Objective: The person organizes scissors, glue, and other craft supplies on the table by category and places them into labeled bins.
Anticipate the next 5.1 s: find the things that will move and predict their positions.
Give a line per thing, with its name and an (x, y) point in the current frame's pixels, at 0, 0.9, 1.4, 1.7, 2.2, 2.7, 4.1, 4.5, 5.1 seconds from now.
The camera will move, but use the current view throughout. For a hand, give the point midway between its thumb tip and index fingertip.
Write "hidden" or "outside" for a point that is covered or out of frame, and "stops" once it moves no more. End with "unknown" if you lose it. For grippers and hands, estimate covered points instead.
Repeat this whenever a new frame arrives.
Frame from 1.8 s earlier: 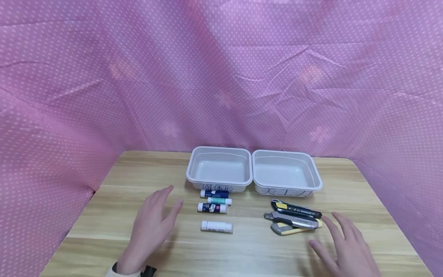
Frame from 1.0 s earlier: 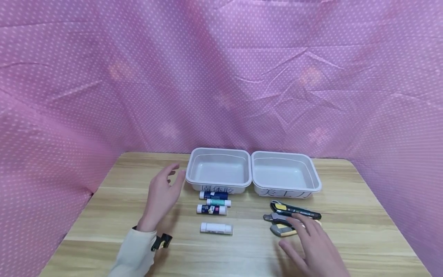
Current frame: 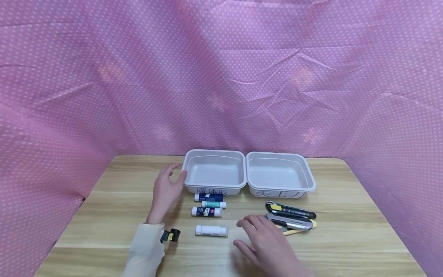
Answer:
white glue stick: (211, 231) (211, 231) (211, 231) (211, 231) (211, 231) (210, 231) (214, 222) (216, 212) (217, 202)
right hand: (231, 232) (222, 229) (219, 234) (219, 234) (220, 232) (219, 231) (221, 222) (223, 212) (224, 203)

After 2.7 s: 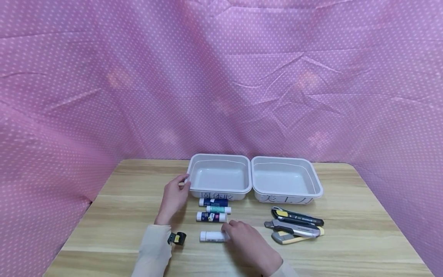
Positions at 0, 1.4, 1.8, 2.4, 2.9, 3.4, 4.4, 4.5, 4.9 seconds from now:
white glue stick: (215, 236) (219, 226) (221, 216) (222, 206) (223, 192) (223, 182) (217, 171) stops
right hand: (224, 236) (226, 227) (228, 217) (229, 207) (230, 193) (229, 185) (222, 173) stops

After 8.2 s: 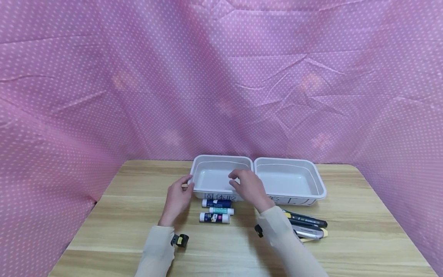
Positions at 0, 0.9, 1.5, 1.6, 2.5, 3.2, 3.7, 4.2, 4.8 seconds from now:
right hand: (226, 179) (224, 189) (220, 201) (219, 202) (216, 211) (219, 214) (219, 216) (219, 219) (218, 220)

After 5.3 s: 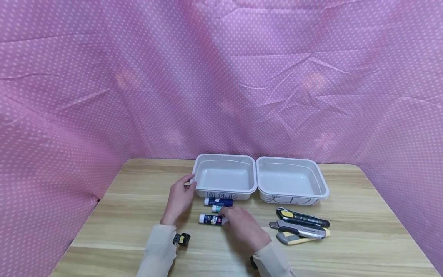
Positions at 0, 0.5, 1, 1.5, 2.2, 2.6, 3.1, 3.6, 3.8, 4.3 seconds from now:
navy glue stick with pink logo: (214, 220) (214, 219) (215, 214) (217, 203) (224, 185) (227, 178) (228, 177) (229, 180) stops
right hand: (219, 220) (219, 218) (220, 214) (223, 203) (229, 186) (232, 180) stops

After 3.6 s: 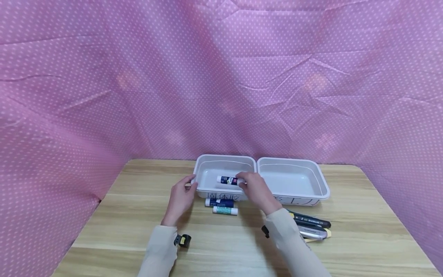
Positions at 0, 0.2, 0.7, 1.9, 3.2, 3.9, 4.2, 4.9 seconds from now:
right hand: (233, 181) (234, 181) (233, 181) (235, 183) (231, 180) (229, 180) (228, 181) (225, 190)

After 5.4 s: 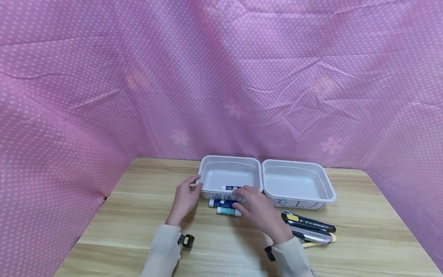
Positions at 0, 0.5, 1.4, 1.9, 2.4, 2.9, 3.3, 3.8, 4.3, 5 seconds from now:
teal and white glue stick: (229, 212) (229, 212) (229, 212) (228, 212) (228, 215) (228, 217) (227, 215) (231, 209) (234, 202) (241, 193)
right hand: (229, 199) (226, 206) (229, 212) (230, 213) (231, 218) (233, 219) (232, 217) (235, 211) (237, 205) (245, 197)

